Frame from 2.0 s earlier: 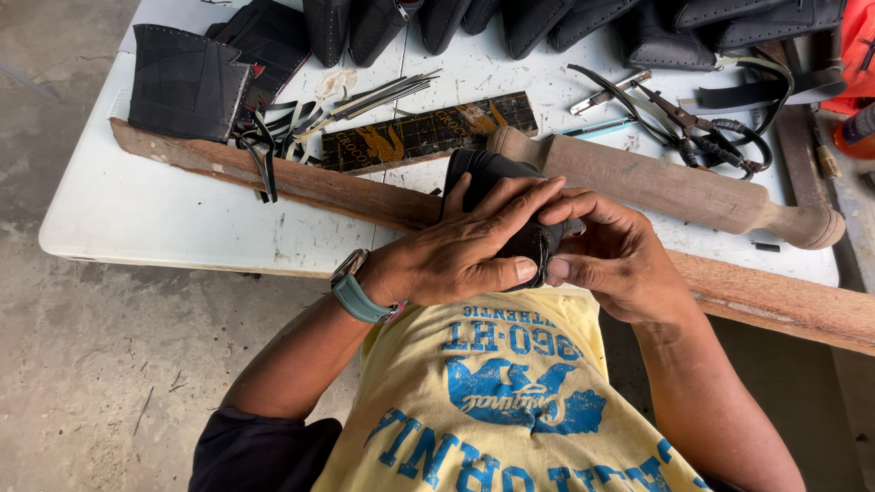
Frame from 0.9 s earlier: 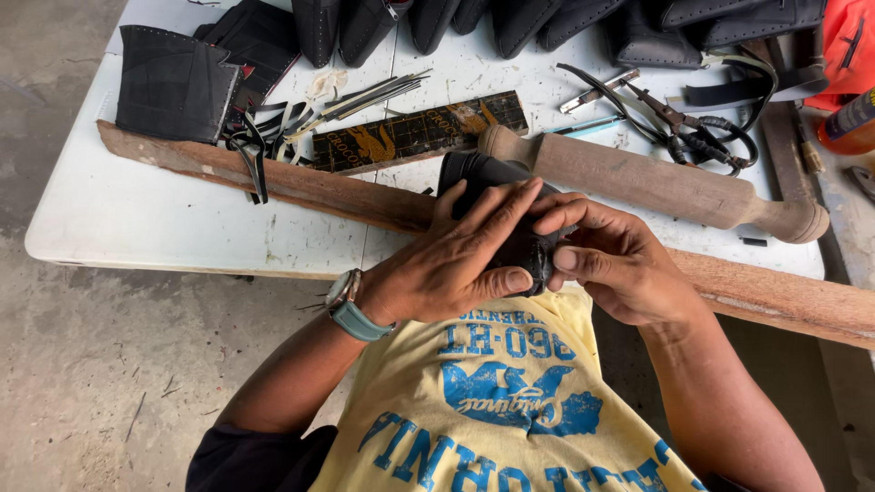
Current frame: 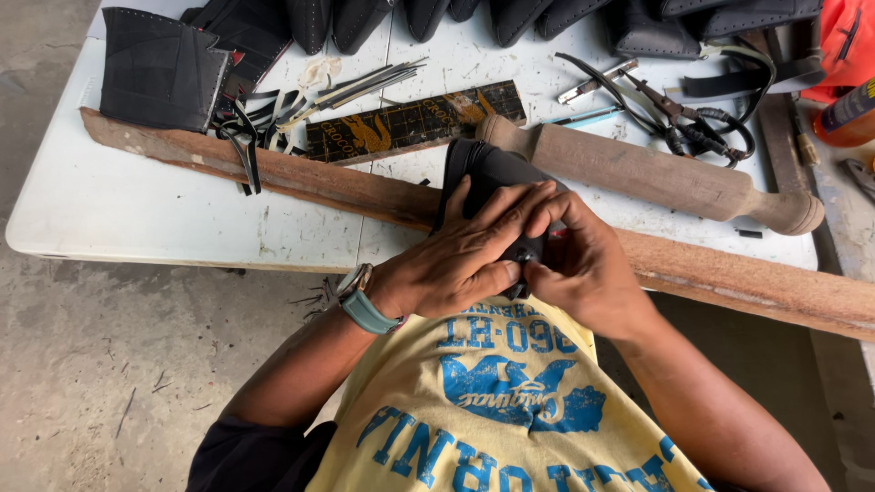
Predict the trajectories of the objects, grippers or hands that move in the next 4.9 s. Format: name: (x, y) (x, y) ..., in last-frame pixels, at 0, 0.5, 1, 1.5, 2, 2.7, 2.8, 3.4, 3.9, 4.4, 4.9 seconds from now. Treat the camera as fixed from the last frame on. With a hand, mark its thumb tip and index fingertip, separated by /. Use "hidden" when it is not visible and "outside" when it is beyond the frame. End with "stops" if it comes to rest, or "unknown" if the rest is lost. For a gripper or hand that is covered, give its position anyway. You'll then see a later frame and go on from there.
black stitched zipper pouch: (500, 213) (504, 214) (504, 231) (510, 232) stops
left hand: (521, 272)/(546, 187) (528, 254)/(550, 180) (507, 177)/(560, 134) (519, 185)/(556, 134) (550, 200)/(570, 150) (551, 198)/(564, 154) (549, 197)/(561, 156) (535, 181)/(557, 129) (532, 200)/(549, 121) (539, 202)/(548, 129) (522, 202)/(540, 141)
right hand: (522, 269)/(531, 234) (530, 262)/(538, 233) (554, 204)/(542, 176) (578, 194)/(574, 158) (570, 201)/(568, 167) (567, 202)/(566, 168) (566, 205)/(565, 168) (553, 194)/(558, 159) (552, 206)/(560, 154) (552, 208)/(561, 158) (554, 214)/(557, 168)

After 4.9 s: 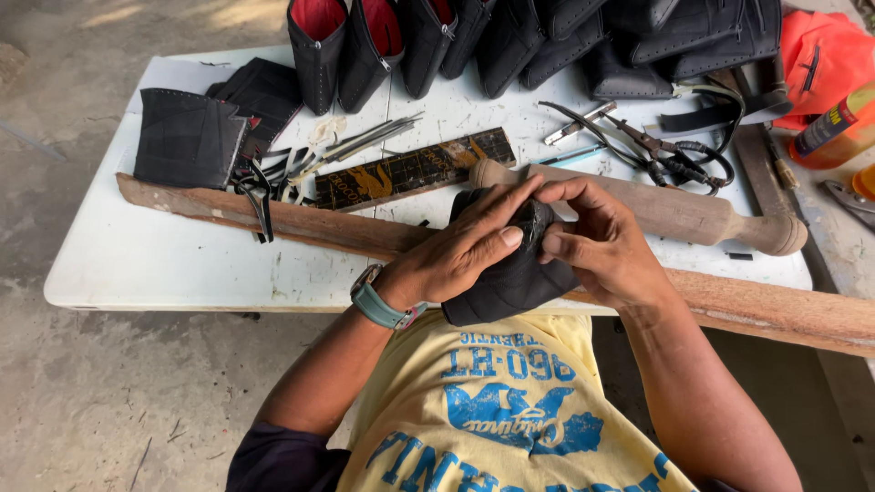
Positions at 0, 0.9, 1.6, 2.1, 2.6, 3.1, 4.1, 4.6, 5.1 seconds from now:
black stitched zipper pouch: (509, 262) (505, 261) (496, 258) (501, 246) (505, 198) (518, 254) (510, 234) (513, 238) (498, 255)
left hand: (515, 232)/(530, 176) (524, 264)/(548, 202) (523, 338)/(522, 209) (552, 323)/(548, 216) (493, 270)/(442, 203) (534, 236)/(479, 122) (511, 226)/(494, 148) (515, 231)/(502, 158) (507, 223)/(508, 150)
right hand: (546, 241)/(547, 199) (539, 269)/(541, 236) (551, 275)/(532, 245) (537, 270)/(539, 250) (607, 242)/(596, 175) (522, 248)/(533, 174) (528, 225)/(539, 182) (523, 234)/(541, 189) (518, 254)/(535, 196)

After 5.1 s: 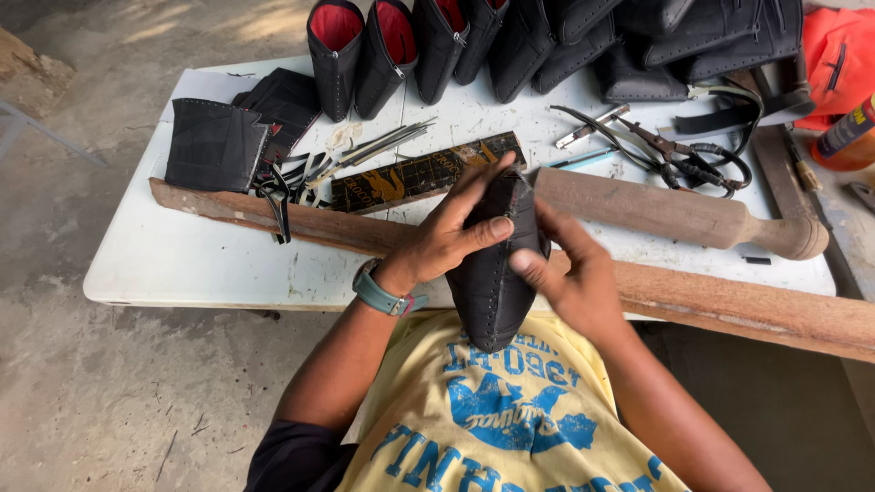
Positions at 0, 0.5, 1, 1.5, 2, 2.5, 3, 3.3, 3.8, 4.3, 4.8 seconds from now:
black stitched zipper pouch: (499, 260) (505, 270) (501, 271) (498, 268) (493, 282) (500, 278) (506, 287) (506, 285) (507, 283) (511, 282) (504, 264)
left hand: (506, 228)/(509, 160) (508, 211)/(516, 186) (514, 203)/(520, 181) (508, 192)/(527, 175) (510, 185)/(520, 194) (510, 252)/(500, 178) (534, 240)/(545, 195) (551, 246)/(536, 201) (517, 216)/(523, 188) (518, 201)/(516, 200) (514, 244)/(511, 173)
right hand: (518, 258)/(535, 203) (530, 220)/(528, 211) (529, 223)/(540, 205) (529, 213)/(546, 191) (547, 235)/(554, 223) (536, 231)/(538, 192) (563, 219)/(564, 203) (566, 221)/(563, 197) (550, 205)/(554, 191) (558, 192)/(557, 195) (541, 242)/(632, 150)

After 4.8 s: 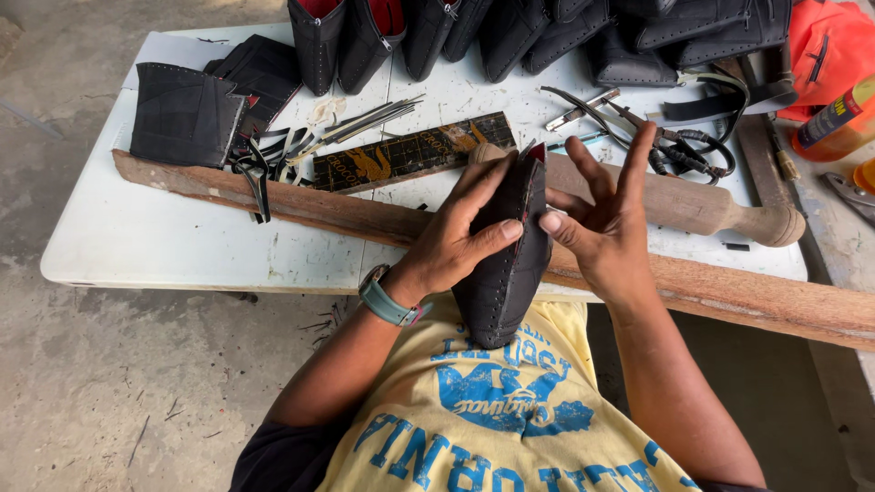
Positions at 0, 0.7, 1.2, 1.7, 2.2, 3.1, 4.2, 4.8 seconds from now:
black stitched zipper pouch: (506, 249) (511, 252) (515, 252) (520, 254) (523, 256) (509, 258) stops
left hand: (518, 228)/(515, 153) (509, 252)/(490, 173) (522, 243)/(511, 185) (526, 240)/(519, 188) (531, 237)/(519, 176) (514, 203)/(517, 189) (532, 198)/(529, 171) (533, 186)/(536, 174)
right hand: (546, 226)/(640, 133) (536, 242)/(537, 197) (539, 243)/(546, 198) (541, 244)/(552, 198) (539, 237)/(550, 197) (533, 217)/(556, 163) (544, 210)/(555, 177) (554, 193)/(557, 188)

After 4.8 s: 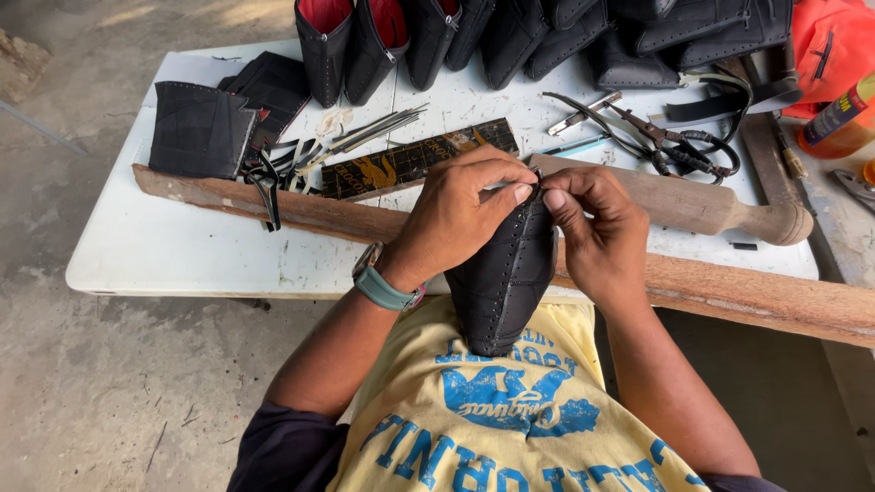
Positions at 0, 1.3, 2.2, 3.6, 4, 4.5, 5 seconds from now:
black stitched zipper pouch: (505, 265) (556, 173) (538, 236) (537, 209) (534, 209) (518, 140) (528, 169)
left hand: (526, 189)/(529, 178) (526, 173)/(526, 134) (547, 203)/(543, 184) (548, 198)/(531, 197) (545, 191)/(534, 175) (511, 142)/(517, 139) (545, 254)/(552, 255)
right hand: (548, 196)/(552, 191) (578, 176)/(588, 180) (684, 317)/(645, 125) (573, 196)/(563, 195) (575, 168)/(565, 171) (682, 120)/(721, 75) (544, 184)/(565, 122)

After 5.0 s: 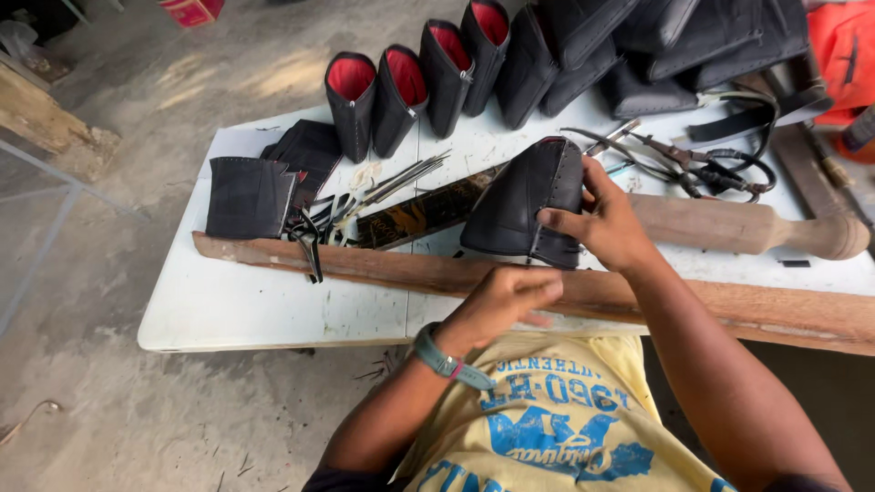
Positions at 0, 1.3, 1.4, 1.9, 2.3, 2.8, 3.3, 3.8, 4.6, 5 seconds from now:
black stitched zipper pouch: (528, 205) (523, 199) (521, 203) (517, 215) (522, 216) (490, 215) (521, 199) stops
left hand: (552, 286)/(560, 285) (540, 186)/(536, 135) (541, 176)/(536, 140) (536, 154)/(535, 153) (540, 154)/(541, 154) (512, 214)/(526, 169) (522, 236)/(530, 167) (534, 225)/(543, 173) (534, 239)/(542, 187) (538, 244)/(545, 187)
right hand: (544, 219)/(559, 159) (556, 145)/(555, 138) (557, 148)/(556, 142) (552, 163)/(554, 158) (555, 163)/(565, 162) (604, 200)/(661, 113) (528, 235)/(530, 178) (555, 237)/(557, 187) (561, 231)/(554, 205) (559, 231)/(552, 205)

